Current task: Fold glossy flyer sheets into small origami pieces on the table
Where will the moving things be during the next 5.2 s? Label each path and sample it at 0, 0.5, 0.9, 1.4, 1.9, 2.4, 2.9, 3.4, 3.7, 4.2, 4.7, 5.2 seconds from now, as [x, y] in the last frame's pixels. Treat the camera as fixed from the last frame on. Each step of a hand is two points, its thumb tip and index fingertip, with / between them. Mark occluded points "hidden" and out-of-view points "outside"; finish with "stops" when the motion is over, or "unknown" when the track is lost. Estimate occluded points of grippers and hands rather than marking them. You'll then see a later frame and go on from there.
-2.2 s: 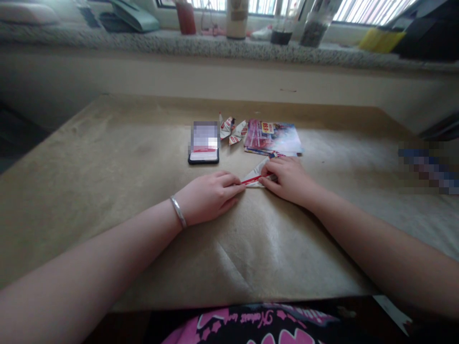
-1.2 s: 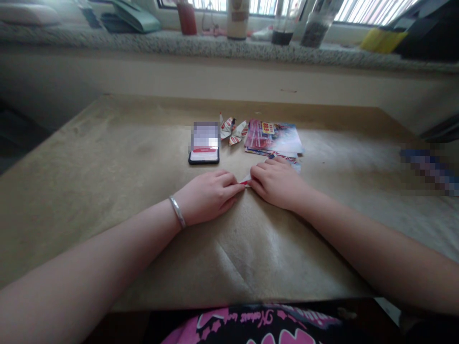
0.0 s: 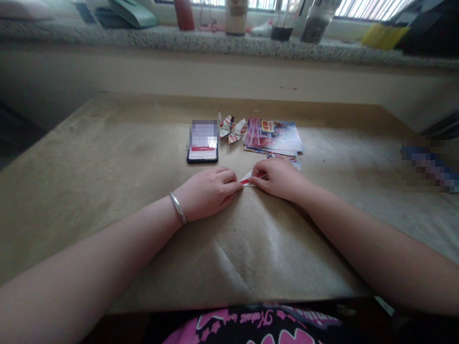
right hand: [250, 179]/[255, 181] [252, 180]/[257, 182] [254, 180]/[258, 182] [247, 179]/[251, 181] [260, 178]/[265, 179] [261, 178]/[266, 178] [255, 188]/[255, 186] [255, 189]/[244, 188] [255, 188]/[245, 187] [262, 186]/[251, 186] [265, 186]/[253, 187] [274, 185]/[258, 186]

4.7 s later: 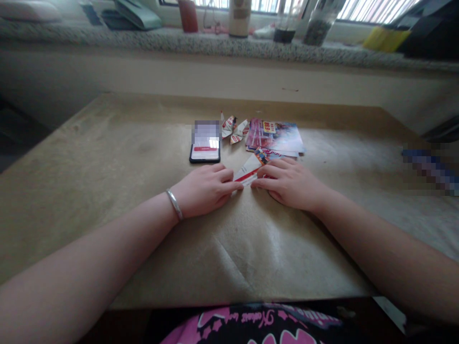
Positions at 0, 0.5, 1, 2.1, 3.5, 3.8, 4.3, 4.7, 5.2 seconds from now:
glossy flyer origami sheet with red stripe: [260, 170] [261, 170] [262, 170] [264, 170] [265, 171] [261, 171] [257, 181] stops
left hand: [233, 193]/[243, 188] [233, 193]/[241, 189] [223, 195]/[240, 190] [218, 192]/[230, 196] [223, 188]/[231, 192] [233, 189]/[238, 192] [238, 195]/[246, 188] [240, 201]/[250, 190] [240, 203]/[251, 190]
right hand: [264, 186]/[253, 187] [272, 185]/[257, 186] [278, 186]/[262, 185] [291, 186]/[275, 182] [302, 173]/[294, 175] [280, 176]/[280, 173] [276, 177]/[270, 170] [276, 175]/[268, 168] [286, 165]/[281, 171]

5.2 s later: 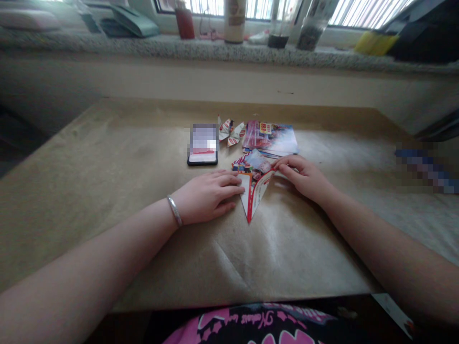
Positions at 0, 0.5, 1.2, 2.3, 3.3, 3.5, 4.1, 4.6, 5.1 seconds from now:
glossy flyer origami sheet with red stripe: [252, 182] [254, 183] [252, 184] [250, 184] [249, 183] [249, 183] [248, 171] [244, 171] [250, 171]
left hand: [235, 204]/[245, 192] [236, 204]/[245, 192] [241, 206]/[253, 192] [229, 206]/[243, 182] [216, 184]/[212, 185] [215, 184]/[210, 186] [211, 181]/[210, 183] [220, 177]/[208, 181] [219, 178]/[215, 178]
right hand: [278, 167]/[274, 173] [272, 187]/[274, 184] [269, 184]/[257, 178] [270, 186]/[264, 183] [286, 191]/[277, 188] [284, 192]/[278, 188] [285, 182]/[283, 184] [270, 179]/[281, 183] [280, 181]/[282, 183]

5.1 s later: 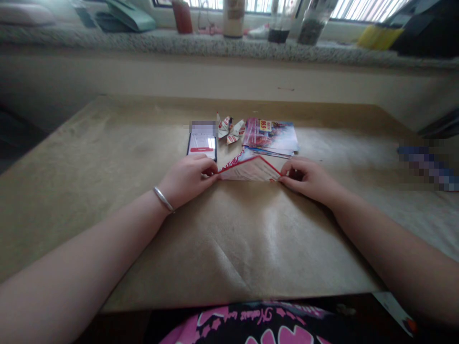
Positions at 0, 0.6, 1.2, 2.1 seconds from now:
glossy flyer origami sheet with red stripe: [250, 168] [249, 180] [248, 179] [242, 174]
left hand: [218, 175]/[214, 176] [219, 182]/[224, 184] [224, 189]/[232, 194] [235, 201]/[238, 200]
right hand: [281, 179]/[283, 180] [283, 190]/[280, 191] [279, 188]/[275, 191] [272, 186]/[266, 189]

